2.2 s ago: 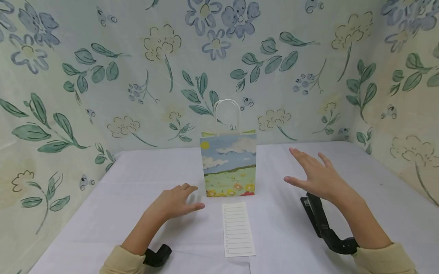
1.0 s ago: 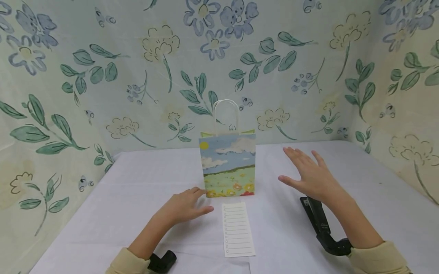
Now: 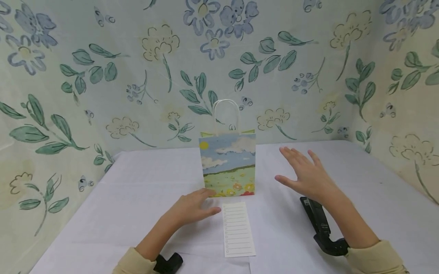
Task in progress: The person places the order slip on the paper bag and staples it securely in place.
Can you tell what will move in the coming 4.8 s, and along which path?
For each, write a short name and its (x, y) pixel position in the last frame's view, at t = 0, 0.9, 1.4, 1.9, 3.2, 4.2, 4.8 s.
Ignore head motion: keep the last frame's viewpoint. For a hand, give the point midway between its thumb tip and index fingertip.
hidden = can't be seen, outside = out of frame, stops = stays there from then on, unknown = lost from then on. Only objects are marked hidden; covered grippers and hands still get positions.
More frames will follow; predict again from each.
left hand: (221, 202) (225, 202) (227, 203) (228, 200) (236, 208) stops

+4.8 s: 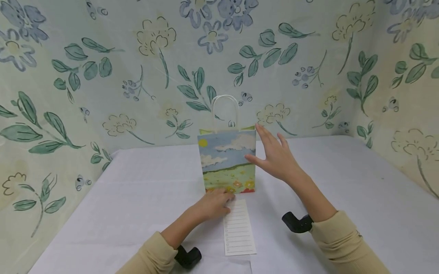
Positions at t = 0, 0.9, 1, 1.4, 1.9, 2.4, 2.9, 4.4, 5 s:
white lined order slip: (239, 226) (234, 229) (234, 229) (234, 226) (236, 212) (236, 198) (234, 187) (230, 167) (228, 165)
left hand: (237, 205) (237, 208) (236, 208) (235, 205) (235, 191) (233, 179) (231, 172) (227, 153) (227, 148)

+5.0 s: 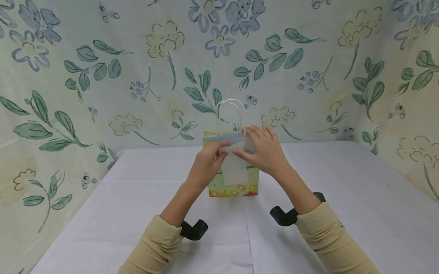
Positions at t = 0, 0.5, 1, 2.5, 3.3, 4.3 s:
left hand: (232, 150) (232, 146) (232, 142) (224, 133) (225, 135) (227, 136)

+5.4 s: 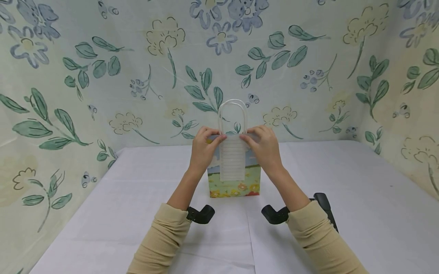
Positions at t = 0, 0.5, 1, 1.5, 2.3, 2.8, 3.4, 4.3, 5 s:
right hand: (246, 135) (247, 133) (247, 134) (247, 137) (246, 137) (247, 135) (253, 130) (263, 132) (273, 136)

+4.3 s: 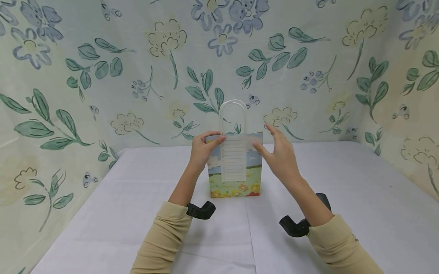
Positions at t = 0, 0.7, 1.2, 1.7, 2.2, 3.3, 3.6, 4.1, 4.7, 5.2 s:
black stapler: (324, 204) (324, 204) (324, 204) (324, 204) (324, 204) (324, 204) (324, 204) (324, 204) (328, 218) (328, 219)
right hand: (264, 133) (273, 136) (279, 140) (288, 150) (298, 160) (314, 179) (319, 185) (325, 197) (326, 213) (329, 215)

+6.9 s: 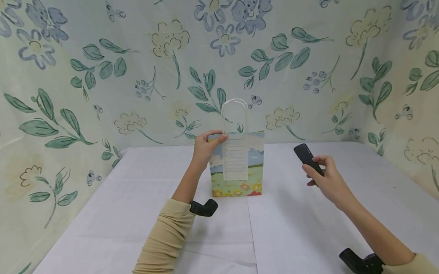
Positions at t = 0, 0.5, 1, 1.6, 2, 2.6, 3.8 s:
black stapler: (309, 161) (301, 148) (295, 139) (285, 132) (281, 129) (276, 125) (267, 113)
right hand: (314, 163) (302, 152) (296, 142) (287, 137) (283, 133) (280, 129) (272, 113)

